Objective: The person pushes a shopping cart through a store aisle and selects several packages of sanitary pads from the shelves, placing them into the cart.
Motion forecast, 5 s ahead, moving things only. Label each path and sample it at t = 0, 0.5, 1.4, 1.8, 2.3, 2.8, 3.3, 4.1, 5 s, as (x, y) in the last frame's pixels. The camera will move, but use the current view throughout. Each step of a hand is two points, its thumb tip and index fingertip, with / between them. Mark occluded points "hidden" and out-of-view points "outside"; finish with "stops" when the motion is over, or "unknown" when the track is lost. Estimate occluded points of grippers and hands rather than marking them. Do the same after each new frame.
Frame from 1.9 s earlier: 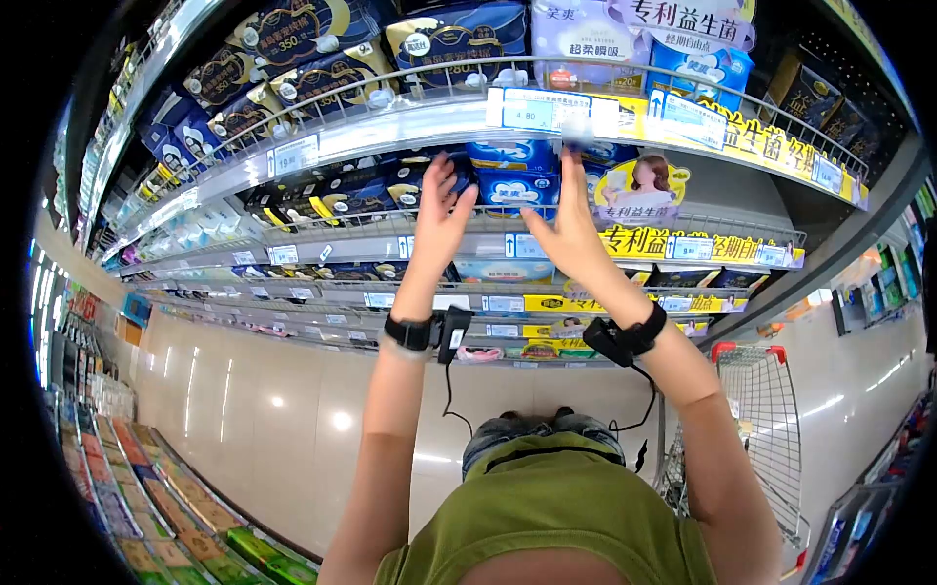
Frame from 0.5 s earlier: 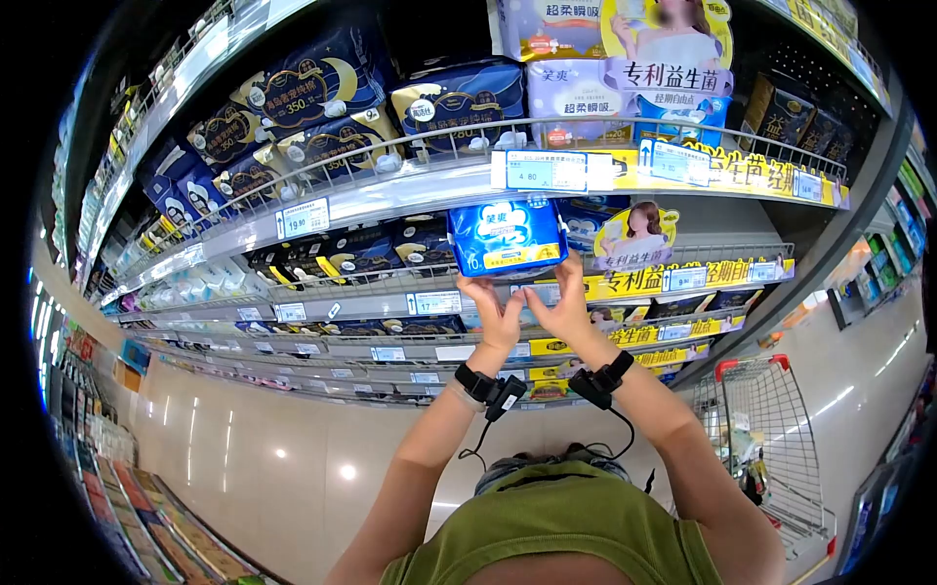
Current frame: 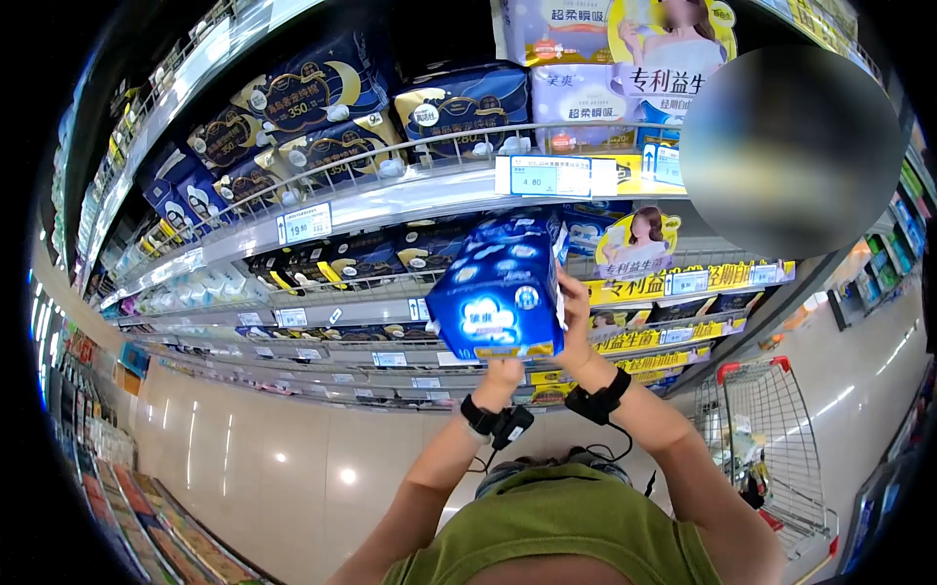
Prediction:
stack of bright blue pad packs: (501, 292) (533, 381) (740, 426) (770, 443) (735, 444) stops
right hand: (516, 329)/(555, 289) (548, 401)/(575, 372) (738, 456)/(755, 451) (779, 458)/(786, 456) (762, 447)/(760, 445) (734, 357)/(732, 352) (618, 229)/(609, 220) (638, 201)/(638, 179) (635, 220)/(629, 197)

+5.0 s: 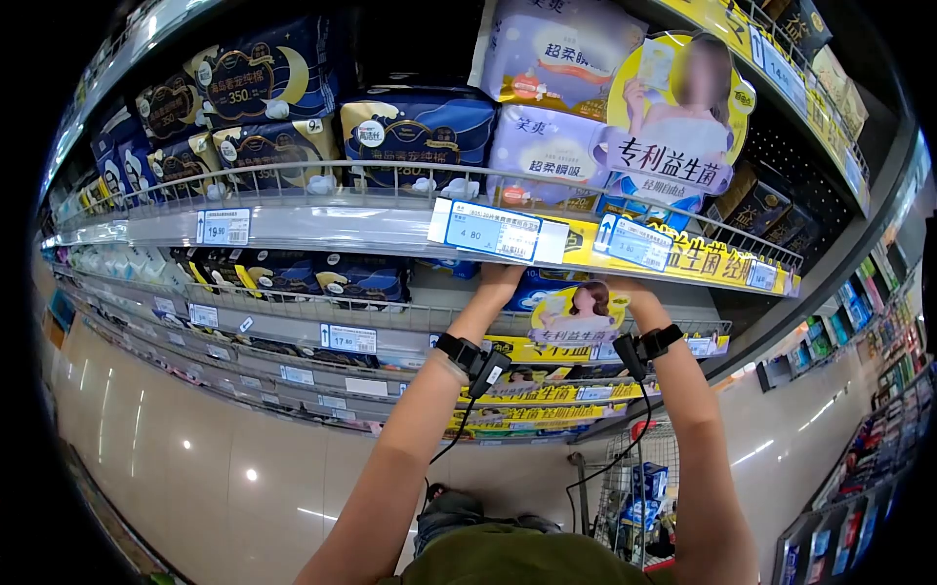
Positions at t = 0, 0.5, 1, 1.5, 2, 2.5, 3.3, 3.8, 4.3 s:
stack of bright blue pad packs: (545, 290) (594, 297) (716, 327) (745, 415) (687, 489) (673, 471) hidden hidden hidden
left hand: (532, 244)/(519, 236) (574, 290)/(568, 268) (688, 340)/(679, 289) (716, 440)/(716, 402) (682, 482)/(668, 474) (662, 469)/(652, 456) (579, 434)/(580, 423) (458, 251)/(447, 234) (471, 232)/(457, 214)
right hand: (575, 282)/(572, 255) (598, 319)/(613, 261) (692, 356)/(708, 319) (724, 457)/(743, 425) (677, 510)/(691, 491) (662, 484)/(674, 470) (676, 427)/(676, 424) (576, 311)/(579, 286) (466, 247)/(471, 228)

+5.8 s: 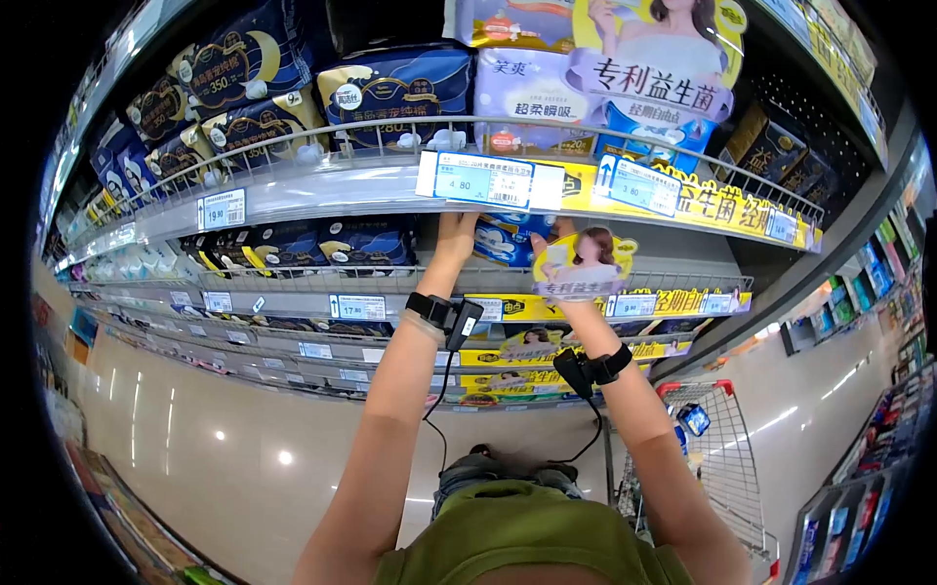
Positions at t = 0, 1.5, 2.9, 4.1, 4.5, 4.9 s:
stack of bright blue pad packs: (508, 238) (472, 391) (720, 438) hidden hidden hidden
left hand: (479, 198)/(475, 186) (475, 406)/(413, 365) (723, 435)/(718, 420) (429, 407)/(425, 395) (435, 373)/(433, 358) (492, 240)/(485, 218)
right hand: (523, 251)/(544, 219) (499, 386)/(485, 360) (709, 452)/(705, 453) (557, 328)/(551, 330) (551, 245)/(547, 224) (541, 174)/(541, 146)

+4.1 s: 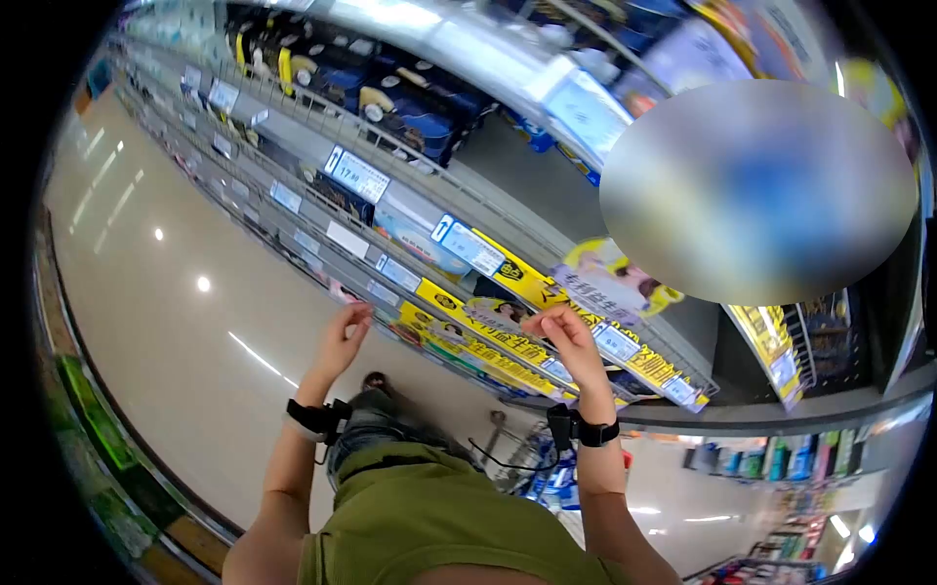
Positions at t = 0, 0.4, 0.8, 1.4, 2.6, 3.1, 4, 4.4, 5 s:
bright blue pad pack: (533, 135) (533, 135) (533, 135) (529, 126) (530, 235) (488, 429) (553, 554) (515, 537) (513, 537)
bright blue pad pack: (580, 164) (580, 164) (580, 164) (582, 170) (624, 286) (539, 440) (544, 569) (515, 565) (523, 555)
left hand: (367, 318)/(369, 303) (396, 289)/(403, 272) (549, 196)/(555, 171) (556, 130)/(560, 99) (524, 294)/(546, 272) (473, 458)/(499, 430) (552, 558)/(574, 562) (514, 551)/(527, 544) (479, 460)/(477, 442)
right hand: (544, 320)/(536, 317) (592, 239)/(598, 217) (616, 170)/(631, 147) (573, 151)/(600, 109) (631, 309)/(658, 282) (526, 465)/(575, 453) (538, 579)/(565, 572) (511, 559)/(533, 558) (518, 556)/(525, 553)

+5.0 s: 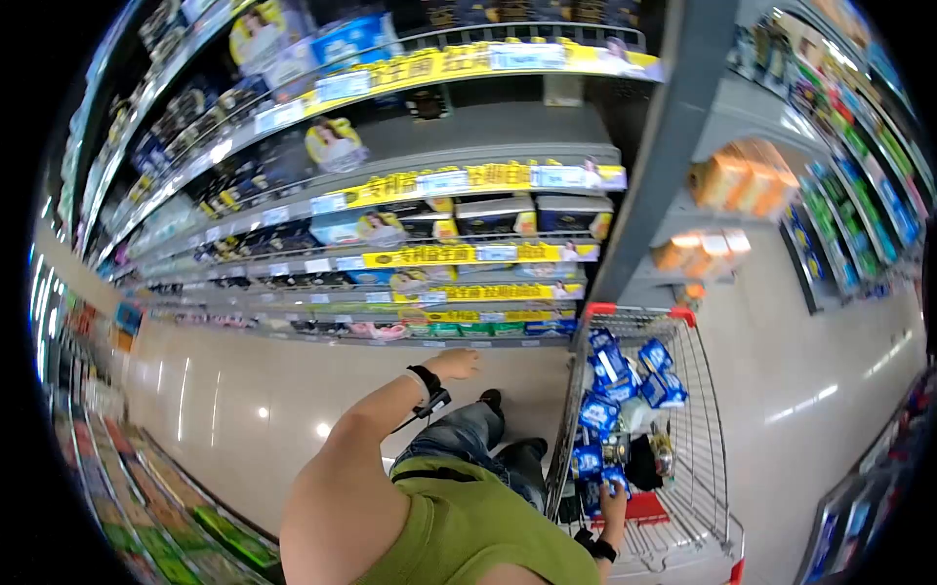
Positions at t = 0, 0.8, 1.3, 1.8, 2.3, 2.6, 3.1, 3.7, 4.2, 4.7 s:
pair of navy and gold pad packs: (292, 168) (292, 168) (292, 168) (299, 167) (303, 166) (307, 162) (290, 164) (330, 280) (452, 386) (593, 463)
left hand: (474, 368)/(471, 355) (331, 378)/(331, 373) (253, 262)/(248, 245) (283, 159)/(272, 147) (287, 159)/(280, 147) (297, 162)/(279, 141) (272, 181)/(255, 151) (284, 301)/(277, 230) (423, 379)/(447, 331) (617, 440)/(613, 436)
right hand: (601, 481)/(613, 477) (419, 336)/(426, 320) (276, 178)/(279, 144) (295, 179)/(316, 139) (292, 178)/(324, 135) (296, 170)/(332, 128) (290, 178)/(295, 144) (306, 297)/(341, 253) (450, 376)/(492, 380) (627, 471)/(629, 474)

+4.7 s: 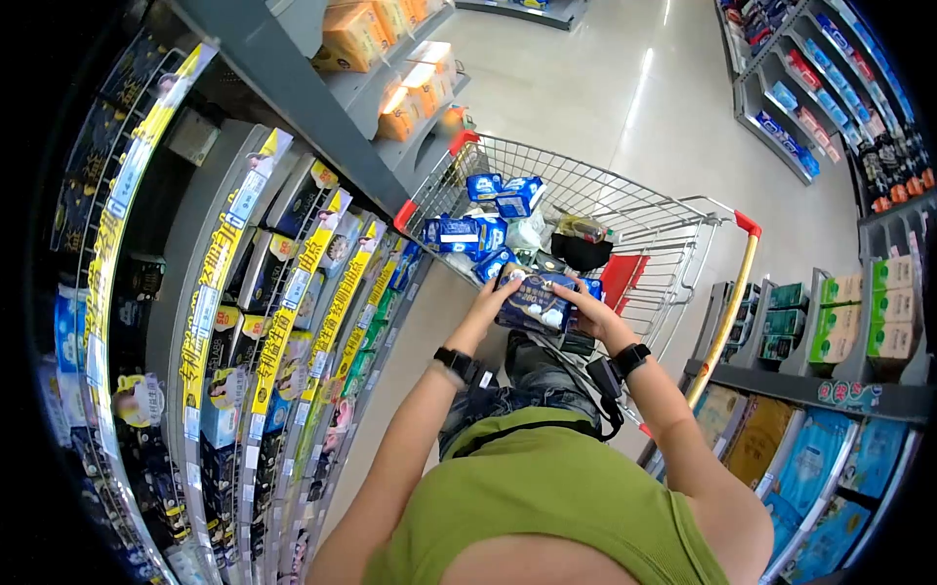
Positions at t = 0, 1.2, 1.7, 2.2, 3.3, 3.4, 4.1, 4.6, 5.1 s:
pair of navy and gold pad packs: (536, 303) (561, 240) (561, 240) hidden hidden hidden hidden hidden hidden
left hand: (517, 276)/(515, 274) (368, 368)/(363, 358) (292, 468)/(285, 460) (236, 525)/(226, 524) (157, 475)/(154, 475) (150, 481)/(144, 478) (147, 478)/(145, 477) (139, 487)/(145, 481) (144, 509)/(139, 490)
right hand: (555, 281)/(564, 276) (497, 254)/(488, 256) (300, 364)/(304, 366) (194, 456)/(192, 450) (143, 472)/(140, 450) (144, 470)/(141, 447) (139, 469)/(135, 441) stops

